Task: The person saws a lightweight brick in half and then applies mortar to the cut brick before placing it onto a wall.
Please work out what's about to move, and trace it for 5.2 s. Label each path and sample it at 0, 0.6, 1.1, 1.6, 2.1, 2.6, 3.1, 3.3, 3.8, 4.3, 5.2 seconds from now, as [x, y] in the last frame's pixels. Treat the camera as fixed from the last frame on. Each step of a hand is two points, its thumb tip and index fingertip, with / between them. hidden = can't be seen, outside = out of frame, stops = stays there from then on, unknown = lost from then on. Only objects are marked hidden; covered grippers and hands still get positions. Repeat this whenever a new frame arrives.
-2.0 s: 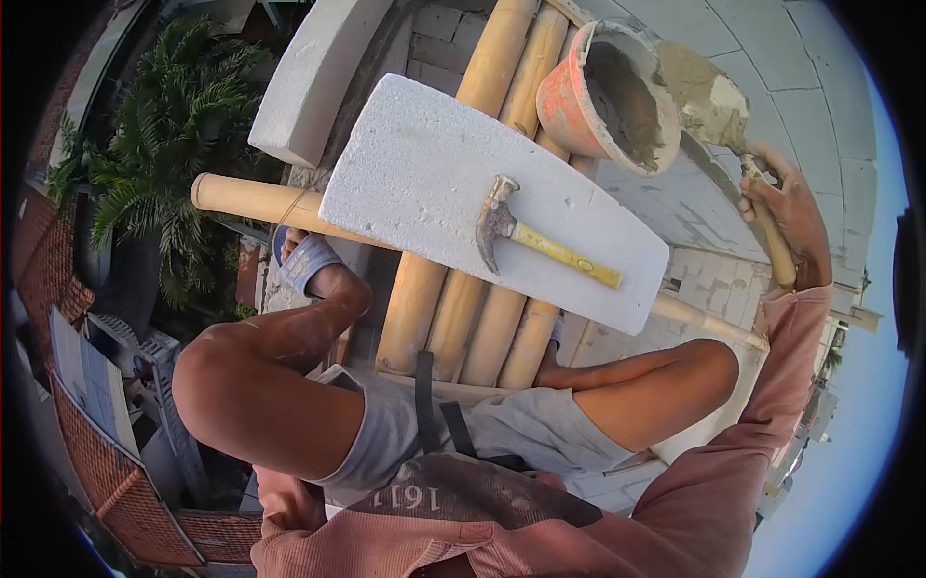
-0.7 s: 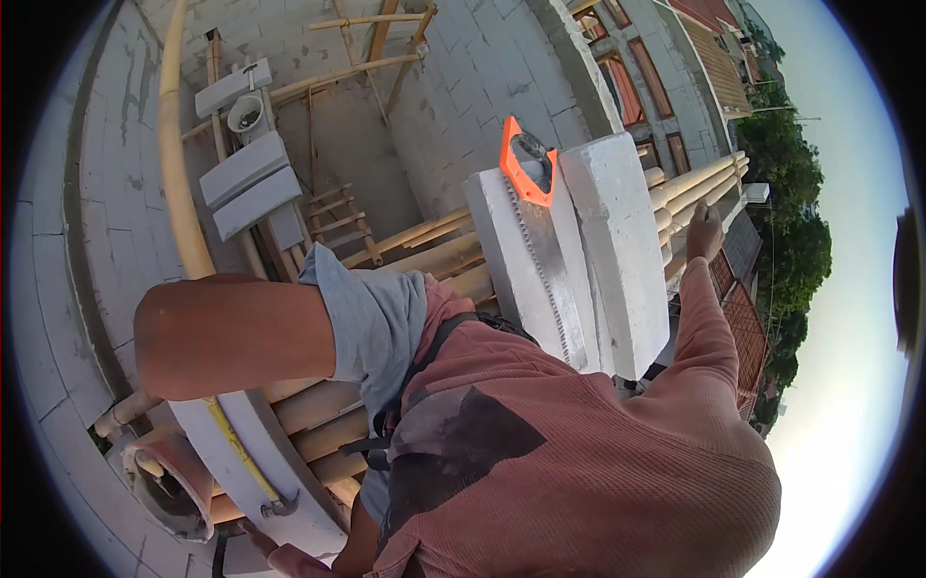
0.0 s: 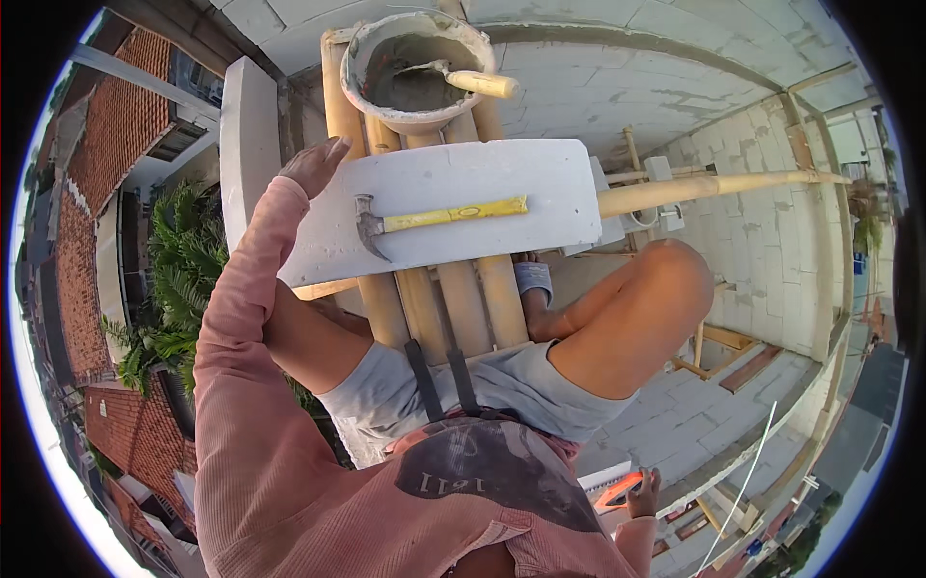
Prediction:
orange mortar bucket: [417, 75] [419, 65] [403, 35] [395, 50] stops
hand saw with orange handle: [605, 500] [657, 498] [797, 508] [683, 364] [441, 166] [547, 188] [639, 251] [647, 218] [623, 198] [610, 169] [455, 236]
claw hammer with yellow handle: [431, 218] [431, 218] [431, 218] [431, 218] [431, 218] [431, 218] [431, 218] [431, 218] [431, 218] [426, 210] [384, 135]
white lightweight brick: [441, 207] [441, 207] [441, 207] [441, 207] [441, 207] [441, 207] [434, 199] [432, 199] [425, 215] [419, 220] [417, 214]
left hand: [340, 138]/[329, 140] [393, 91]/[394, 88] [388, 50]/[394, 55] [418, 61]/[445, 77] [436, 197]/[455, 181] [507, 223]/[490, 200] [385, 190]/[376, 145] [377, 190]/[373, 145] [379, 214]/[368, 179] [401, 234]/[389, 210] [273, 209]/[260, 221]

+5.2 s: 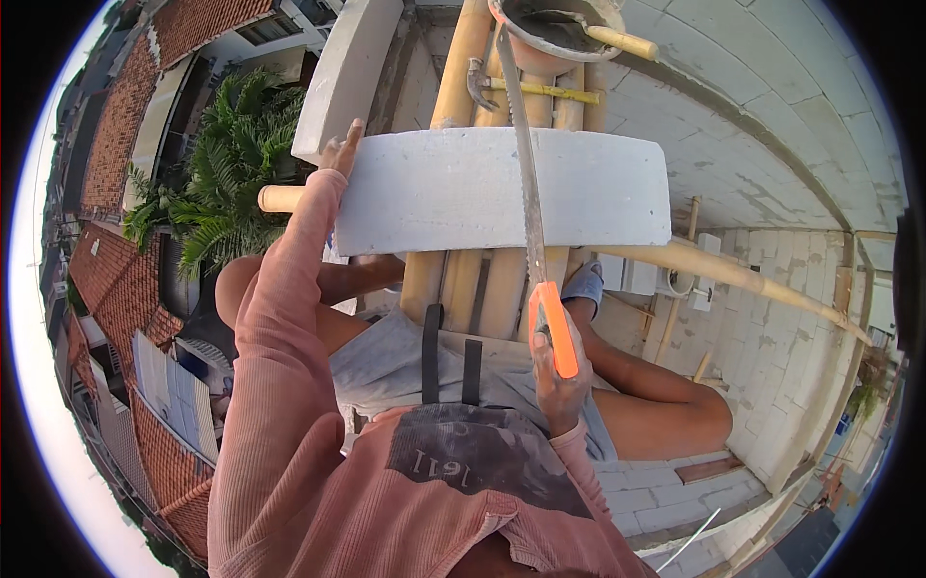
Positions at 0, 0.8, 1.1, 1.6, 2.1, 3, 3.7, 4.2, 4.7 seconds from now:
hand saw with orange handle: [532, 224] [531, 253] [541, 264] [537, 270] [529, 245] [534, 271] [534, 274] [537, 268] [533, 252]
white lightweight brick: [501, 188] [515, 195] [517, 200] [516, 200] [512, 192] [514, 198] stops
left hand: [368, 116]/[347, 123] [357, 140]/[372, 154] [353, 157]/[370, 166] [343, 159]/[365, 165] [349, 157]/[372, 174] [342, 160]/[363, 171] [344, 163]/[367, 178] stops
right hand: [544, 346]/[561, 319] [526, 366]/[553, 332] [547, 376]/[564, 348] [536, 385]/[561, 354] [535, 371]/[556, 343] [537, 384]/[557, 355] [540, 382]/[551, 358] [549, 382]/[564, 360] [540, 369]/[555, 344]

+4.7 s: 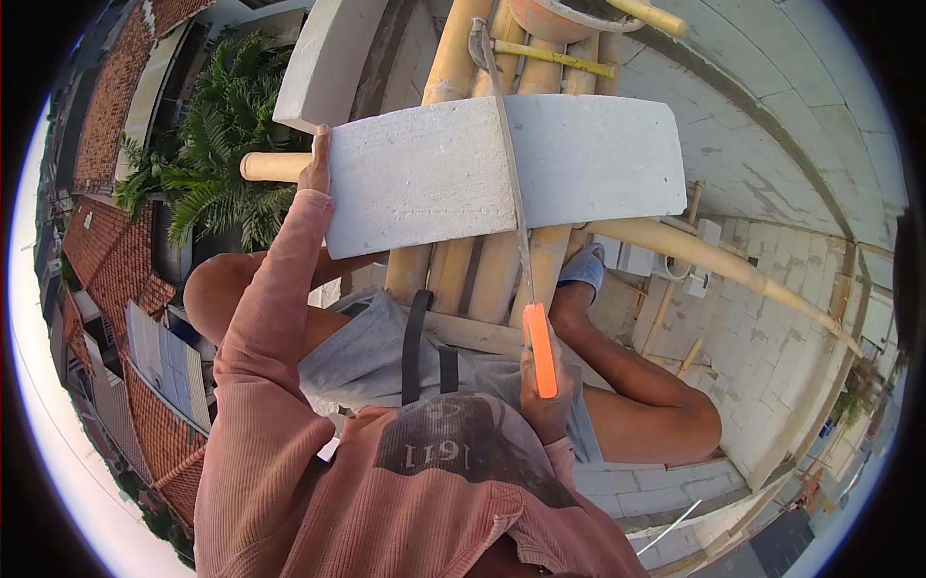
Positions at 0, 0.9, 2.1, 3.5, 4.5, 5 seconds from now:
hand saw with orange handle: [521, 231] [517, 232] [716, 131] [560, 194] [522, 213] [524, 248]
white lightweight brick: [506, 166] [498, 158] [510, 167] [505, 125] stops
left hand: [313, 131]/[334, 148] [313, 125]/[340, 143] [308, 124]/[329, 124] [455, 160]/[442, 67] stops
right hand: [527, 366]/[544, 338] [528, 373]/[548, 346] [708, 170]/[706, 169] [546, 376]/[586, 332] [500, 375]/[545, 333] [508, 415]/[550, 373]

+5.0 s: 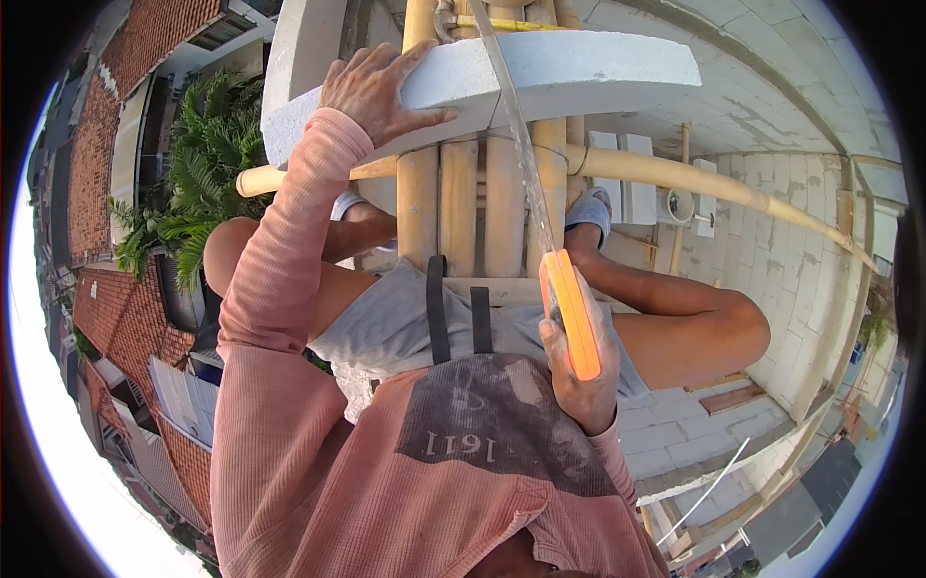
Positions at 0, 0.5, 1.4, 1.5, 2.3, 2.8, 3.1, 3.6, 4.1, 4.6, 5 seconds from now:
hand saw with orange handle: [530, 181] [536, 167] [796, 121] [795, 114] [733, 132] [683, 147] [721, 131] [771, 90] [750, 114] [747, 111] [681, 160]
white lightweight brick: [485, 84] [491, 83] [494, 87] [494, 87] [509, 162] [486, 130] [489, 122] [500, 107] [500, 107] [500, 107] [481, 112]
left hand: [449, 124]/[428, 45] [452, 121]/[429, 44] [359, 9]/outside [325, 15]/[317, 20] [341, 157]/[358, 162] [325, 131]/[339, 133] [308, 103]/[340, 114] outside outside outside [424, 79]/[399, 92]
right hand: [545, 346]/[578, 295] [556, 320]/[588, 268] [792, 191]/[798, 180] [786, 162]/[794, 156] [716, 132]/[719, 139] [693, 130]/[694, 141] [710, 134]/[715, 140] [742, 121]/[762, 117] [729, 164]/[745, 153] [741, 207]/[765, 191] [706, 327]/[703, 282]

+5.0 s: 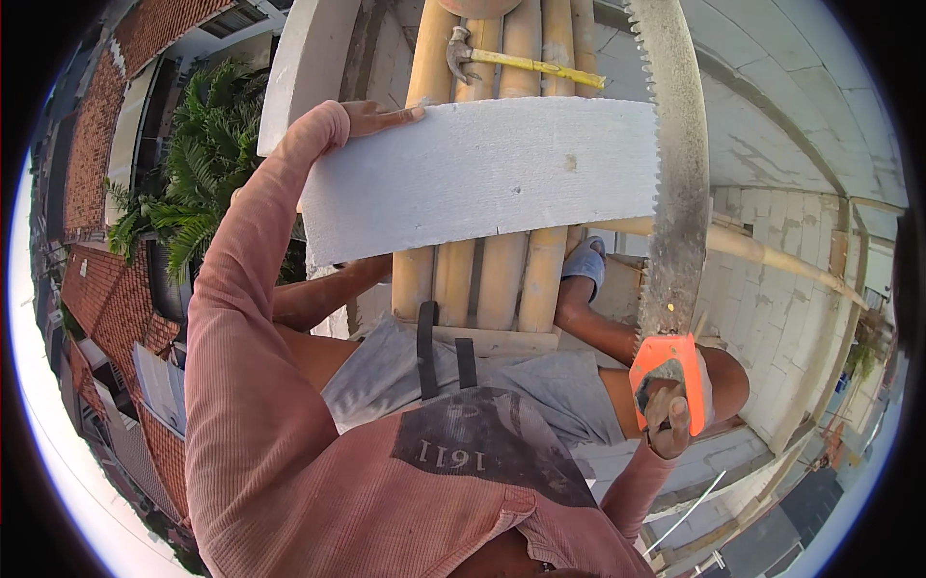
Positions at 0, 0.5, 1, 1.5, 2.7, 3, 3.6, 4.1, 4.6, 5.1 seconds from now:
hand saw with orange handle: [680, 231] [582, 236] [567, 301] [588, 368] [552, 339] [578, 356] [498, 233] [502, 231] [506, 246] [526, 272]
white lightweight brick: [480, 171] [481, 214] [494, 253] [499, 265] [497, 254] [484, 240] [475, 210] [474, 200] [476, 199] [483, 197]
left hand: [423, 119]/[396, 126] [441, 218]/[389, 179] [464, 291]/[425, 209] [497, 304]/[475, 210] [489, 272]/[466, 185] [487, 250]/[453, 163] [446, 181]/[421, 156] [320, 193]/[314, 205] [307, 206]/[311, 217] [303, 208]/[308, 220]
right hand: [682, 402]/[685, 352] [617, 427]/[629, 376] [612, 495]/[638, 432] [614, 577]/[648, 511] [558, 517]/[597, 466] [596, 535]/[632, 477] [536, 349]/[556, 294] [545, 338]/[556, 297] [550, 368]/[558, 334] [560, 389]/[568, 357]

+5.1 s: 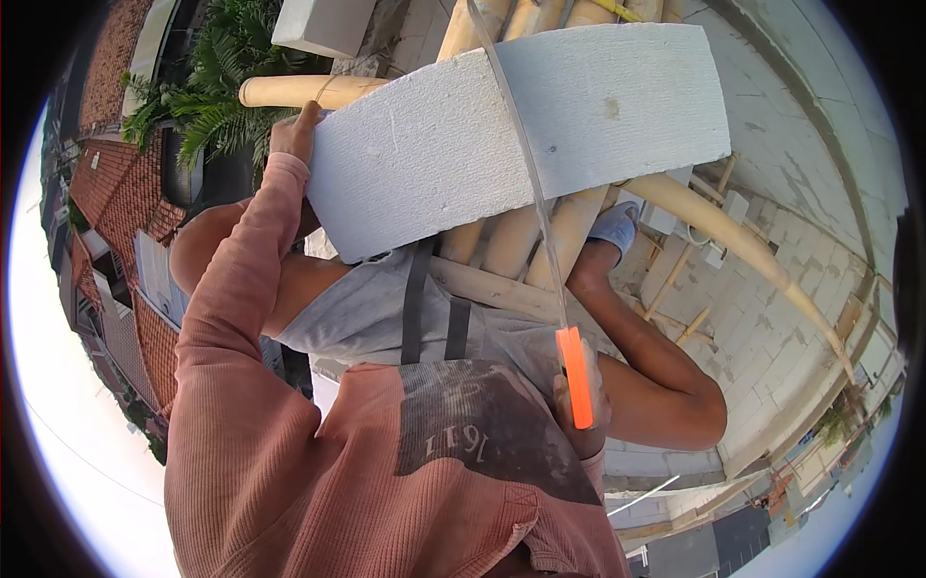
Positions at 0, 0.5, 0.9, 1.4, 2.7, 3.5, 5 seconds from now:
hand saw with orange handle: [546, 224] [533, 188] [533, 193] [537, 180] outside outside outside
left hand: [304, 106]/[310, 120] [306, 104]/[312, 120] [311, 105]/[315, 118] [310, 104]/[317, 118] [314, 98]/[320, 110] [291, 140]/[328, 141] [429, 24]/[423, 5]
right hand: [552, 364]/[569, 332] [557, 344]/[573, 310] [558, 354]/[577, 320] [561, 327]/[574, 299] [737, 43]/[726, 16] [691, 38]/outside [719, 30]/outside

